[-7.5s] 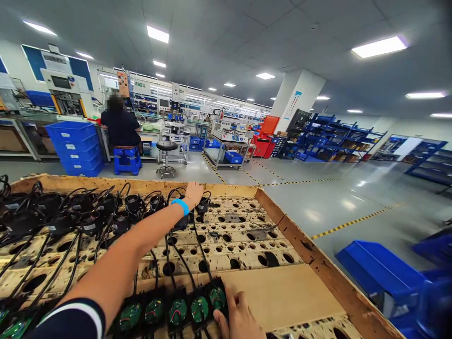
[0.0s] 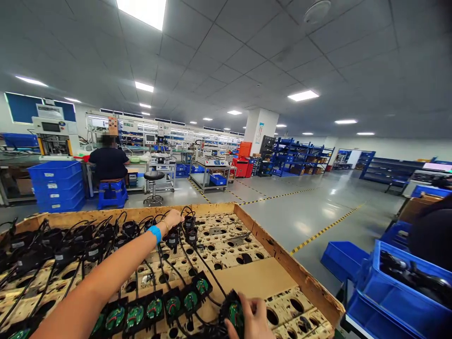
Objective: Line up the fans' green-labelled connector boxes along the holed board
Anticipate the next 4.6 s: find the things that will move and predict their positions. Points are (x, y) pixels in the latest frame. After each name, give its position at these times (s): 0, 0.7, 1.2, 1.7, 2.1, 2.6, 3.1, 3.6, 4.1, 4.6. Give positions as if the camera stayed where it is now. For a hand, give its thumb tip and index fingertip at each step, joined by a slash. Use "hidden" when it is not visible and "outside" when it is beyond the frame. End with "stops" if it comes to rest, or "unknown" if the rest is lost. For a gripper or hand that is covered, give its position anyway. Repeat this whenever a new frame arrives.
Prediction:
black fan with green connector box and cable: (235, 314) (219, 283) (222, 280) (220, 288) (220, 289) (218, 284) stops
left hand: (187, 214)/(182, 217) (209, 255)/(206, 251) (224, 288)/(222, 267) (221, 298)/(227, 277) (218, 294)/(227, 279) (210, 298)/(207, 274) (225, 301)/(221, 271) (219, 302)/(214, 269) (211, 301)/(202, 280) (213, 304)/(204, 284)

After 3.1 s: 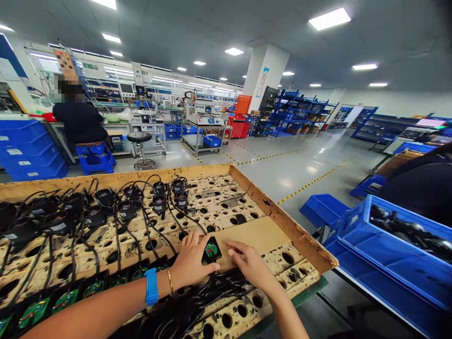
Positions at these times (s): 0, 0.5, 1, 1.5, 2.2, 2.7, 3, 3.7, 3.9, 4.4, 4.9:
left hand: (216, 266)/(212, 236) (209, 266)/(205, 234) (201, 265)/(192, 246) (203, 267)/(194, 249) (215, 260)/(206, 238) (220, 262)/(212, 244) (199, 269)/(190, 241) (169, 279)/(162, 260) (170, 279)/(164, 261) (140, 295)/(138, 263) (146, 288)/(145, 261)
right hand: (228, 254)/(223, 247) (235, 285)/(232, 276) (206, 242)/(205, 237) (196, 248)/(196, 238) (215, 234)/(216, 234) (214, 253)/(215, 241) (212, 250)/(213, 241) (164, 267)/(169, 254) (165, 272)/(170, 255) (151, 266)/(157, 252) (146, 276)/(152, 260)

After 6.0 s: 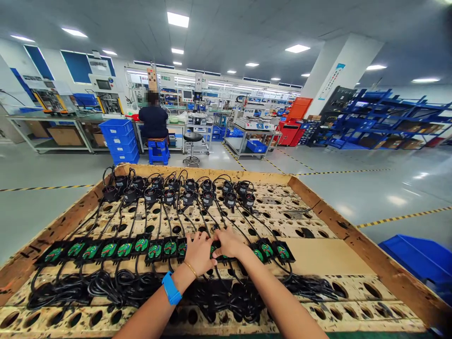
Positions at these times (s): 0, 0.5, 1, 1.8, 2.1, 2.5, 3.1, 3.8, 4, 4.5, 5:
left hand: (217, 262)/(215, 241) (201, 259)/(201, 239) (203, 259)/(202, 238) (186, 259)/(188, 240) (185, 259)/(188, 237) (169, 258)/(172, 237) (169, 262)/(171, 235) (159, 267)/(165, 240) (159, 267)/(165, 240) (157, 268)/(163, 237) (144, 261)/(150, 236)
right hand: (215, 256)/(217, 241) (200, 243)/(203, 240) (202, 252)/(203, 237) (186, 248)/(189, 239) (187, 254)/(189, 235) (173, 243)/(178, 236) (172, 251)/(178, 237) (161, 249)/(164, 242) (162, 245)/(165, 242) (160, 256)/(165, 241) (156, 244)/(150, 240)

